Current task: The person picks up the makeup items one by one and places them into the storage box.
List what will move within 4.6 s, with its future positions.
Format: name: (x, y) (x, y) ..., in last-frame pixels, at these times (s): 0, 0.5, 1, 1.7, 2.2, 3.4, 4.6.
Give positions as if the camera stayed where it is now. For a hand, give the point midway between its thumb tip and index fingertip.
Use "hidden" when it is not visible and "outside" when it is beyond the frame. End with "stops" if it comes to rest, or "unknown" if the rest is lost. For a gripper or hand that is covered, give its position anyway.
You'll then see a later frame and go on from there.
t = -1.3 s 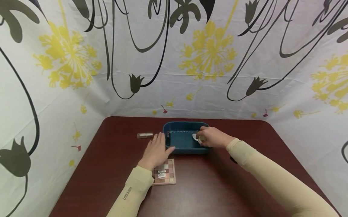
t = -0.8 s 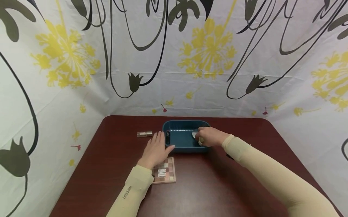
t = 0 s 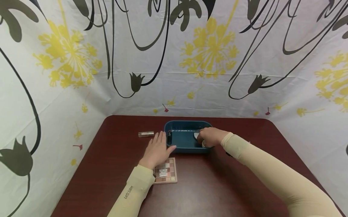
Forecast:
right hand: (206, 144) (205, 144) (203, 143) (203, 140) (205, 142) (212, 136) unknown

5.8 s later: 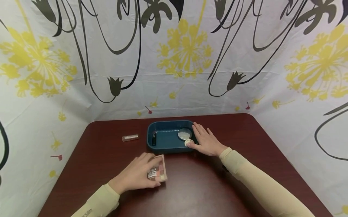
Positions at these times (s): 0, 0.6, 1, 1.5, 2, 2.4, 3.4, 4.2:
pink eyeshadow palette: (153, 171) (162, 152) (168, 139) (169, 133) (168, 133) (168, 136) (168, 139) (167, 139)
left hand: (165, 171) (173, 151) (178, 138) (178, 133) (178, 133) (177, 136) (177, 140) (176, 140)

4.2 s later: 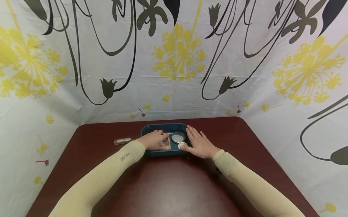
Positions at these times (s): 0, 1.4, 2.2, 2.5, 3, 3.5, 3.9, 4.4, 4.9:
clear lip gloss tube: (122, 141) (122, 141) (122, 141) (122, 141) (122, 141) (125, 139) (125, 139) (125, 138) (127, 135)
left hand: (170, 143) (165, 132) (152, 136) (142, 139) (132, 140) (130, 141) (130, 140) (131, 138) (133, 135)

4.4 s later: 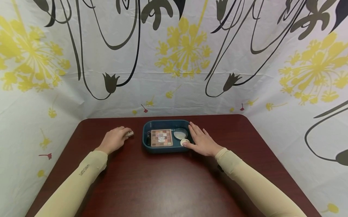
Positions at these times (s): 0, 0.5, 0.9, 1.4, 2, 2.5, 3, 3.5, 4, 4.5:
clear lip gloss tube: (128, 134) (130, 131) (139, 130) (154, 131) (163, 142) (163, 144) (163, 146) (163, 146) hidden hidden
left hand: (133, 134) (136, 131) (145, 129) (159, 131) (168, 142) (167, 145) stops

